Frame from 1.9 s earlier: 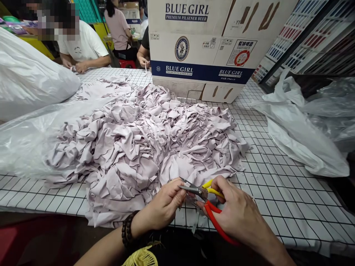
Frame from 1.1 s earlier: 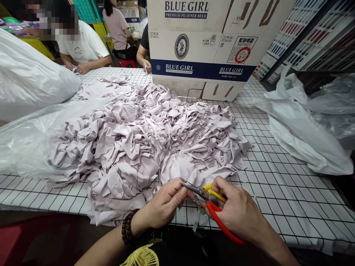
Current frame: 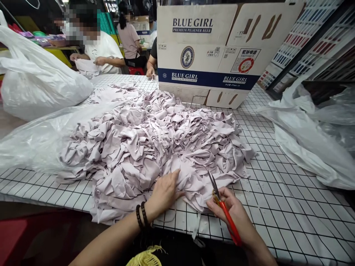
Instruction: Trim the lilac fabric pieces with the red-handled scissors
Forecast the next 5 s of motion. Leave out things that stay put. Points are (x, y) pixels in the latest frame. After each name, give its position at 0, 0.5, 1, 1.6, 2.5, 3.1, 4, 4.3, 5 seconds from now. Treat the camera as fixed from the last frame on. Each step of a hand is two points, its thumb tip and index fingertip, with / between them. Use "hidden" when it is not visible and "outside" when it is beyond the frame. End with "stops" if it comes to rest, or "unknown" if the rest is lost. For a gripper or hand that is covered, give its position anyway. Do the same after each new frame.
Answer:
red and yellow handled scissors: (220, 202) hidden hidden (218, 166) (218, 174) (211, 177) (214, 191) (213, 195) (213, 198)
lilac fabric piece: (187, 181) (147, 119) hidden hidden hidden hidden hidden hidden hidden
lilac fabric piece: hidden hidden hidden (195, 135) (202, 178) (194, 179) (198, 182) (196, 184) (197, 187)
left hand: (184, 193)/(179, 178) (139, 77)/(146, 98) (174, 101)/(171, 107) (198, 129)/(192, 130) (219, 180)/(222, 197) (195, 172)/(196, 183) (193, 176)/(192, 188) (194, 178)/(190, 190) (196, 180)/(189, 193)

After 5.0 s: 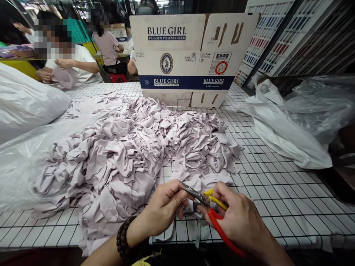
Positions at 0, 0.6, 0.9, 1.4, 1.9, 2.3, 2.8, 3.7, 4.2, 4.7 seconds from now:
red and yellow handled scissors: (209, 205) (199, 186) (188, 186) outside (212, 192) (185, 204) (192, 190) (210, 197) (208, 157) (210, 164)
lilac fabric piece: (191, 198) (173, 202) (160, 210) (217, 207) (176, 184) (171, 179) (172, 181) (181, 199) (185, 181) (189, 195)
left hand: (189, 191)/(185, 205) (156, 224)/(150, 241) (119, 243)/(116, 258) unknown
right hand: (204, 208)/(222, 207) (187, 190)/(199, 183) (181, 190)/(188, 182) (287, 140)/(292, 133) unknown

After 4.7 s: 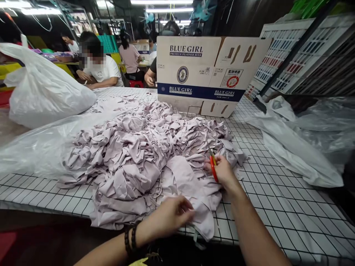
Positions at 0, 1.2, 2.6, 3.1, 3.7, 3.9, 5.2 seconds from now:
red and yellow handled scissors: (214, 164) (206, 186) (207, 201) (206, 202) (206, 202) (206, 203) (214, 176)
lilac fabric piece: (191, 188) (188, 192) (188, 196) (186, 197) (186, 197) (185, 198) (136, 64)
left hand: (191, 212)/(190, 206) (190, 189)/(192, 197) (189, 187)/(185, 199) (189, 187)/(190, 198) (189, 187)/(190, 199) (188, 187)/(189, 199) (160, 65)/(156, 76)
right hand: (203, 165)/(214, 166) (188, 185)/(198, 182) (202, 206)/(213, 201) (200, 206)/(217, 204) (201, 203)/(217, 204) (199, 205)/(217, 206) (202, 174)/(212, 177)

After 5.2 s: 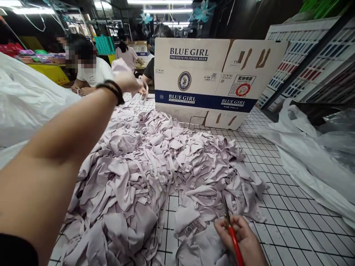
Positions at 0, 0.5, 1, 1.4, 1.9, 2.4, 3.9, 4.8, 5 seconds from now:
red and yellow handled scissors: (230, 226) (230, 202) (204, 153) outside (219, 227) (233, 225) hidden outside outside
lilac fabric piece: hidden (192, 156) (191, 162) (193, 219) (186, 242) (201, 240) outside outside outside
left hand: (155, 74)/(149, 88) (190, 160)/(181, 161) (192, 162)/(190, 170) (194, 226)/(192, 222) (173, 245)/(176, 235) (194, 225)/(190, 222) (216, 265)/outside (206, 244)/(218, 257) outside
right hand: (213, 225)/(225, 225) (215, 197)/(222, 196) (202, 145)/(202, 142) (223, 262)/(236, 257) (205, 222)/(217, 219) (218, 222)/(231, 218) outside outside outside

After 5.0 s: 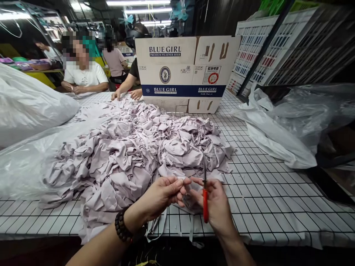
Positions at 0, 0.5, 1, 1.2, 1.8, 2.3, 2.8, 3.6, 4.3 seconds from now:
red and yellow handled scissors: (205, 192) (192, 176) (207, 191) (206, 193) (202, 194) (202, 196) (202, 198) (193, 185) (203, 204)
lilac fabric piece: (191, 194) (182, 180) (188, 182) (188, 182) (185, 182) (185, 182) (184, 183) (178, 186) (184, 186)
left hand: (186, 181)/(190, 184) (180, 178)/(182, 189) (181, 175)/(185, 183) (180, 177)/(182, 190) (181, 183)/(180, 192) (181, 185)/(184, 195) (180, 184)/(184, 195) (187, 199)/(191, 211) (185, 194)/(185, 206)
right hand: (191, 192)/(205, 188) (180, 175)/(192, 171) (196, 194)/(212, 191) (200, 201)/(212, 194) (198, 200)/(210, 194) (196, 203)/(209, 197) (195, 201)/(209, 198) (182, 185)/(190, 185) (203, 208)/(211, 204)

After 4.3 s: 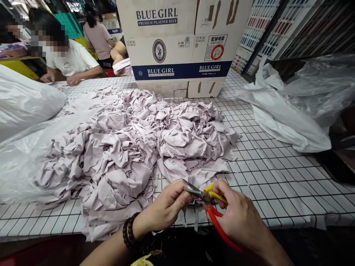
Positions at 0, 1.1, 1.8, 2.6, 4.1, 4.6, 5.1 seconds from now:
red and yellow handled scissors: (210, 200) (212, 202) (212, 203) (224, 189) hidden (230, 142) (224, 176)
lilac fabric piece: (189, 183) (190, 183) (190, 183) (196, 187) (220, 172) (193, 171) (197, 178)
left hand: (190, 192)/(190, 205) (190, 195)/(193, 205) (191, 193)/(192, 206) (189, 190)/(188, 204) (174, 159)/(169, 157) (158, 177)/(165, 186) (187, 181)/(192, 189)
right hand: (210, 204)/(219, 201) (213, 207)/(221, 203) (211, 205)/(224, 203) (210, 191)/(221, 199) unknown

